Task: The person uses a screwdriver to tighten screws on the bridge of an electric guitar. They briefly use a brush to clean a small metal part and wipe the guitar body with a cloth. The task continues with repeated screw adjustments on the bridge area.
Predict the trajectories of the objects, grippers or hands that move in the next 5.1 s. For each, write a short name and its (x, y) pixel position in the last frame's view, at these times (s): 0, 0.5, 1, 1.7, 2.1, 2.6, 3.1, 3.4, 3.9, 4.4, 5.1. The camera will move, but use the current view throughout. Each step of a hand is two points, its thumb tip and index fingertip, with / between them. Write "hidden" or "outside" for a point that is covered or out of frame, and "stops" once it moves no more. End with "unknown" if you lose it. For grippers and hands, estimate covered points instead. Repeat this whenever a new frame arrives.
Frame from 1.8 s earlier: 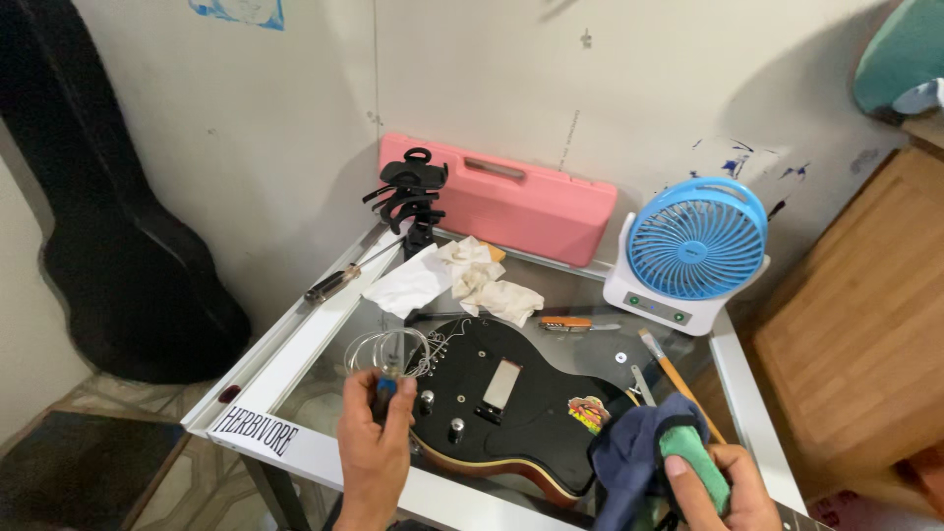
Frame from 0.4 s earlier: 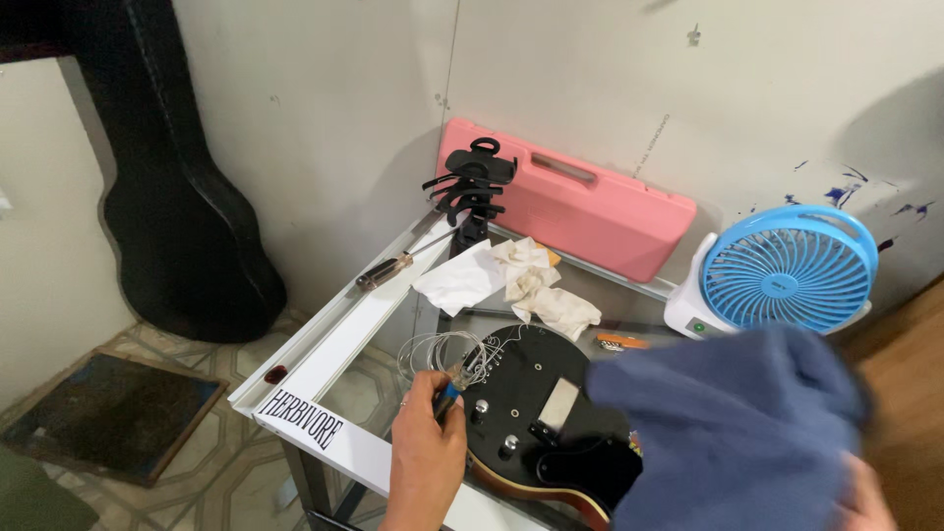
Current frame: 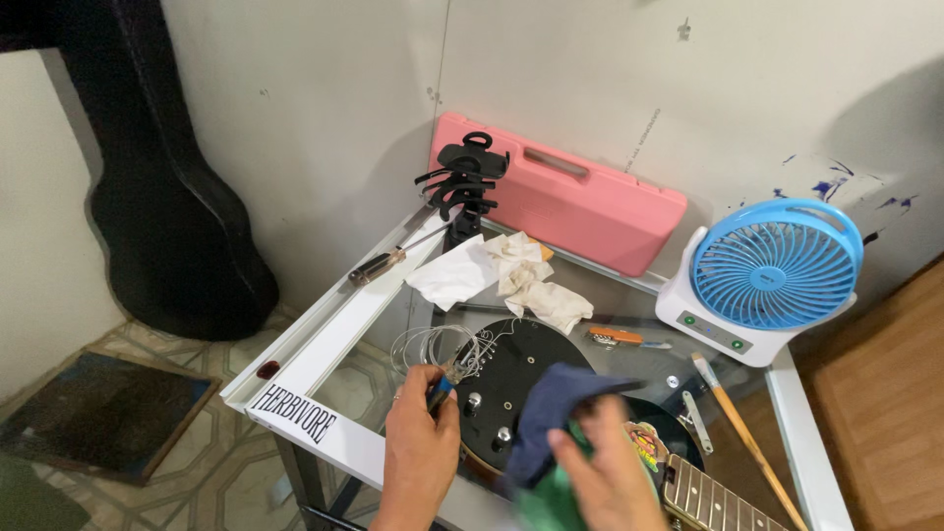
green and navy cloth: (568, 450) (543, 426) (540, 436) (556, 444) (614, 456) (576, 445) (583, 455) (556, 433) (562, 447) (560, 449) (568, 450)
right hand: (555, 442)/(571, 388) (525, 391)/(516, 361) (507, 404)/(502, 384) (531, 441)/(523, 416) (632, 475)/(634, 451) (526, 448)/(527, 421) (573, 411)/(567, 395) (511, 418)/(508, 400) (556, 408)/(554, 396) (530, 427)/(528, 413) (513, 428)/(509, 410)

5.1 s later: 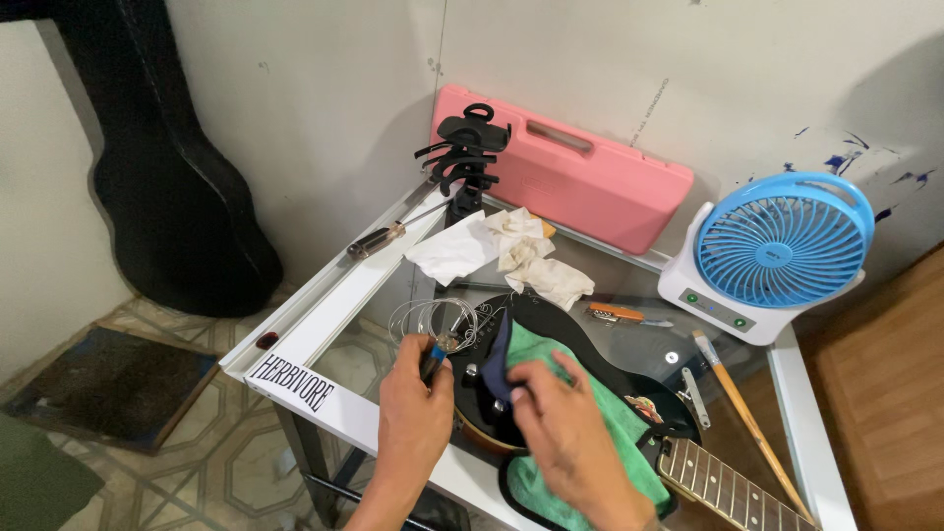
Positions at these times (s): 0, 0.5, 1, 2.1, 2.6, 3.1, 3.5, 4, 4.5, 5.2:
green and navy cloth: (568, 420) (570, 502) (615, 456) (613, 455) (591, 458) (597, 458) (532, 489) (636, 486) (634, 500) (576, 479)
right hand: (513, 398)/(509, 382) (532, 508)/(530, 481) (665, 416)/(666, 388) (607, 465)/(611, 431) (553, 439)/(556, 409) (579, 439)/(581, 416) (561, 492)/(547, 477) (667, 433)/(673, 425) (505, 463)/(514, 427) (569, 424)/(578, 367)

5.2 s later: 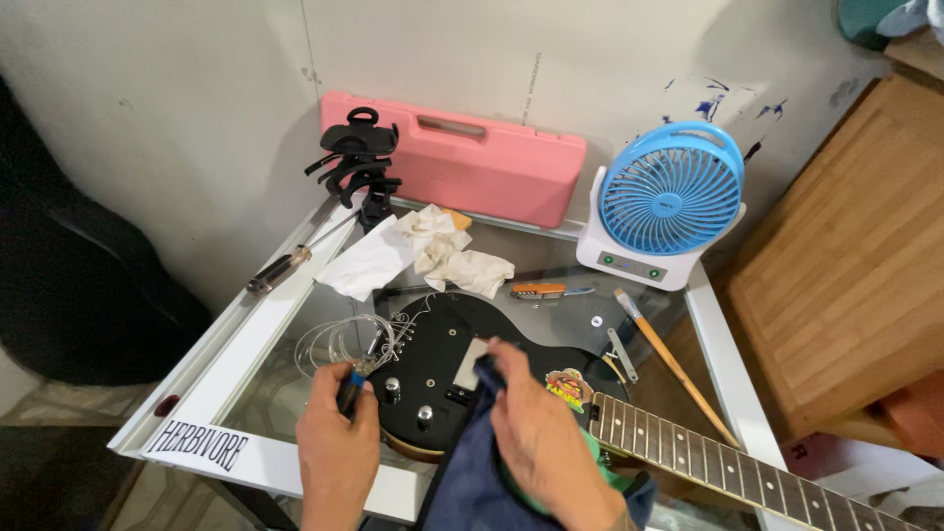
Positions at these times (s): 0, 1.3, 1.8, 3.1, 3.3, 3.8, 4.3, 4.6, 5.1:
small blue-handled screwdriver: (354, 382) (354, 388) (349, 382) (362, 361) (375, 378) (443, 340) (455, 344) stops
green and navy cloth: (494, 465) (609, 450) outside (693, 359) stops
left hand: (367, 381)/(351, 371) (369, 388)/(356, 376) (365, 386)/(352, 373) (367, 371)/(360, 348) (395, 379)/(372, 346) (461, 354)/(442, 322) (475, 358)/(460, 327) (476, 365)/(461, 335) (473, 369)/(458, 336)
right hand: (500, 403)/(497, 347) (529, 462)/(506, 400) (796, 508)/(794, 466) (630, 347)/(618, 334) (518, 370)/(503, 353) (459, 402)/(455, 396) (464, 403)/(460, 398) stops

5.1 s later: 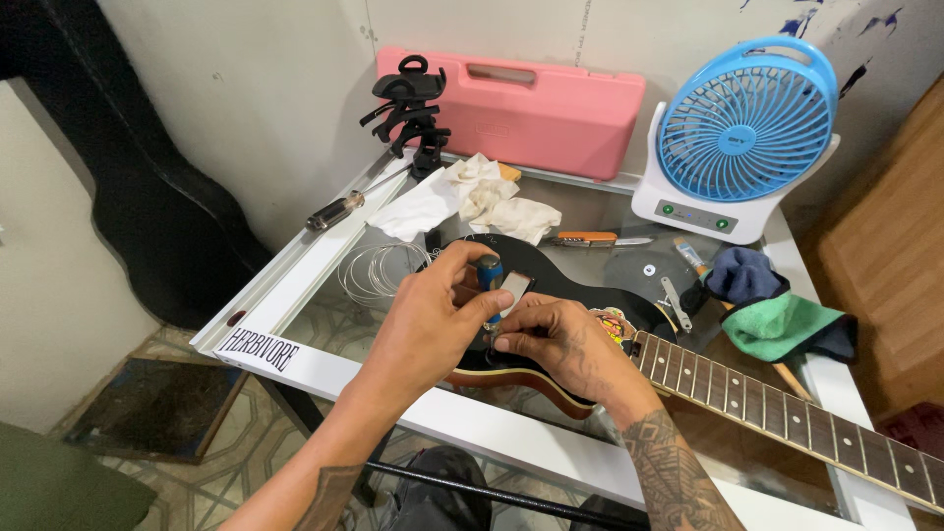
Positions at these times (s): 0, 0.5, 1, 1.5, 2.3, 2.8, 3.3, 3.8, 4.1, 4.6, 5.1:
right hand: (499, 348)/(503, 344) (498, 345)/(497, 332) (502, 336)/(494, 330) (502, 332)/(489, 322) (498, 330)/(489, 327) (498, 338)/(494, 331) (498, 333)/(488, 326) (495, 333)/(484, 324) (491, 335)/(480, 327) (490, 330)/(480, 328) (497, 330)/(482, 318)

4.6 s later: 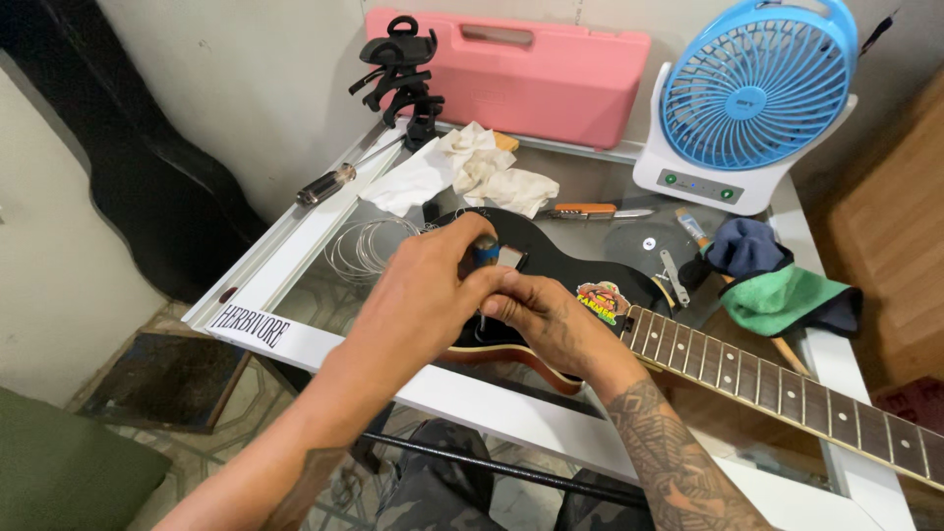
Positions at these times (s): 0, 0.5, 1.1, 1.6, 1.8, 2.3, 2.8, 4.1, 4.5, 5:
small blue-handled screwdriver: (487, 258) (485, 265) (496, 264) (490, 262) (488, 266) (496, 276) (484, 265) (492, 281) (486, 273) (477, 283)
left hand: (500, 268)/(491, 233) (491, 268)/(489, 248) (502, 269)/(501, 240) (512, 270)/(482, 261) (521, 274)/(475, 265) (500, 267)/(506, 235) (511, 267)/(472, 253) (492, 262)/(504, 234) (495, 266)/(469, 254) (483, 267)/(474, 253)
right hand: (483, 307)/(473, 305) (490, 306)/(476, 295) (486, 314)/(479, 305) (491, 309)/(484, 313) (486, 316)/(480, 289) (486, 315)/(487, 296) (478, 324)/(481, 295) (494, 309)/(487, 291) (479, 326)/(478, 295) (480, 317)/(474, 306)

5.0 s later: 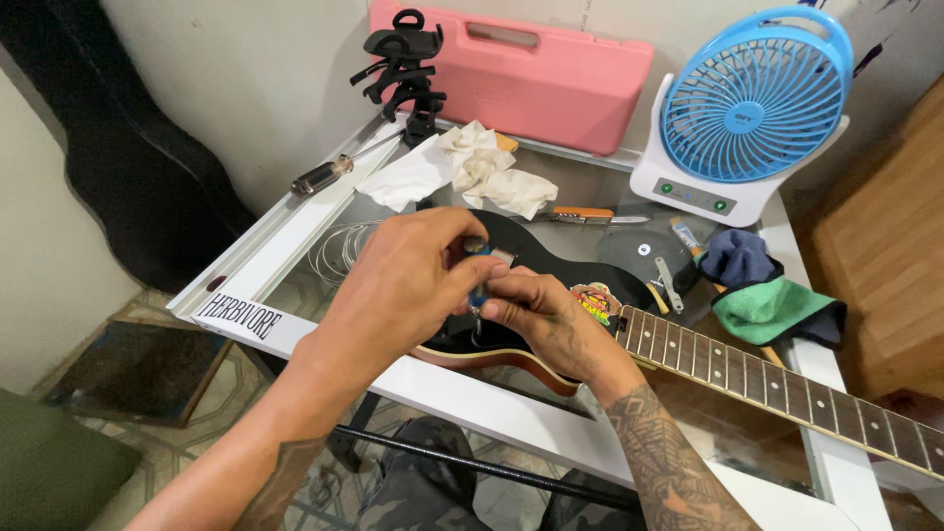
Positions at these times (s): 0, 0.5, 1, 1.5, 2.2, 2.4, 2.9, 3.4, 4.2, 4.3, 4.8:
left hand: (489, 261)/(478, 247) (488, 259)/(501, 226) (516, 274)/(470, 258) (491, 261)/(503, 238) (489, 259)/(495, 238) (503, 264)/(469, 247) (497, 262)/(485, 243) (495, 257)/(501, 230) (498, 265)/(508, 228) (495, 264)/(507, 230) (494, 274)/(495, 233)
right hand: (477, 312)/(470, 301) (477, 317)/(472, 295) (478, 317)/(477, 284) (491, 303)/(476, 285) (483, 303)/(468, 296) (474, 317)/(473, 288) (487, 300)/(470, 293) (487, 303)/(475, 287) (484, 311)/(475, 290) (490, 304)/(478, 277) (483, 321)/(479, 291)

